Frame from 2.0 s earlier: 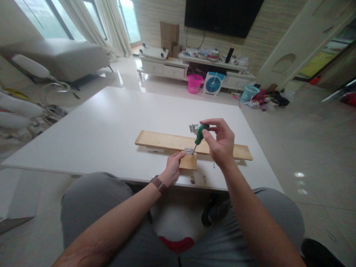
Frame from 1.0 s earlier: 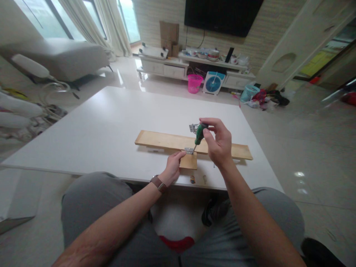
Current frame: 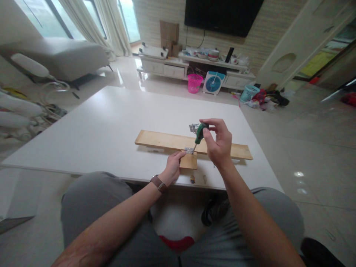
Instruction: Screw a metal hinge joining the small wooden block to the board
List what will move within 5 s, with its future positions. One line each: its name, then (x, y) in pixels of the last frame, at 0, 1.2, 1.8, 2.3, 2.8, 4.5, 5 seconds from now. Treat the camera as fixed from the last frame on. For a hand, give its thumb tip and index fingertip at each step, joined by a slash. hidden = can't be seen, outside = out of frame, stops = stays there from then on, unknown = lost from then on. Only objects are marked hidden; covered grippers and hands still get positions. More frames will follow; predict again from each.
green-handled screwdriver: (199, 136) (200, 136) (201, 139) (199, 136) (199, 138) (218, 134) (219, 151)
right hand: (204, 129)/(202, 124) (202, 130)/(202, 125) (202, 129)/(198, 126) (203, 129)/(201, 123) (197, 130)/(200, 125) (215, 127)/(222, 116) (217, 150)/(217, 144)

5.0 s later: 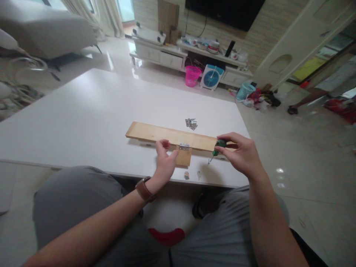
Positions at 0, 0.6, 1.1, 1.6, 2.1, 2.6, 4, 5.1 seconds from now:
green-handled screwdriver: (217, 148) (217, 150) (220, 151) (230, 147) (231, 149) (234, 148) (232, 147) (229, 145)
small metal screw: (209, 163) (209, 165) (205, 169) (201, 164) (196, 166) (194, 166) (196, 167) (191, 163)
left hand: (175, 150)/(167, 143) (177, 151)/(167, 140) (183, 156)/(184, 151) (194, 170)/(199, 161) (197, 172)/(201, 162) (197, 168)/(198, 174) (198, 169)/(198, 176) (197, 165)/(196, 170)
right hand: (215, 147)/(216, 141) (213, 148)/(214, 142) (220, 146)/(221, 138) (234, 141)/(242, 130) (238, 143)/(252, 130) (243, 142)/(258, 129) (240, 138)/(254, 125) (235, 141)/(256, 128)

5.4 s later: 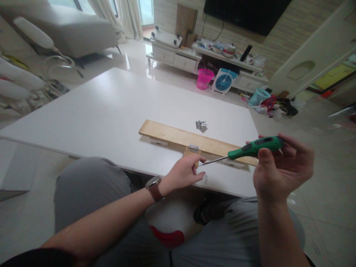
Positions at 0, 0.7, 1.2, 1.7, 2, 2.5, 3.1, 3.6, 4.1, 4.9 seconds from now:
green-handled screwdriver: (246, 151) (228, 148) (221, 147) (216, 148) (215, 145) (208, 140) (202, 143) (202, 142) (200, 134) (203, 133)
small metal screw: (198, 166) (197, 151) (191, 149) (190, 150) (190, 149) (188, 150) (186, 150) (186, 150) (186, 151) (188, 149)
left hand: (202, 173)/(206, 164) (185, 151)/(185, 152) (189, 149)/(188, 152) stops
right hand: (256, 147)/(281, 135) (231, 152)/(256, 142) (224, 150)/(245, 141) (218, 155)/(236, 144) (215, 152)/(231, 140) (208, 145)/(216, 131) (203, 147)/(210, 133) (202, 145)/(209, 130) (206, 135)/(208, 121) (211, 131)/(215, 121)

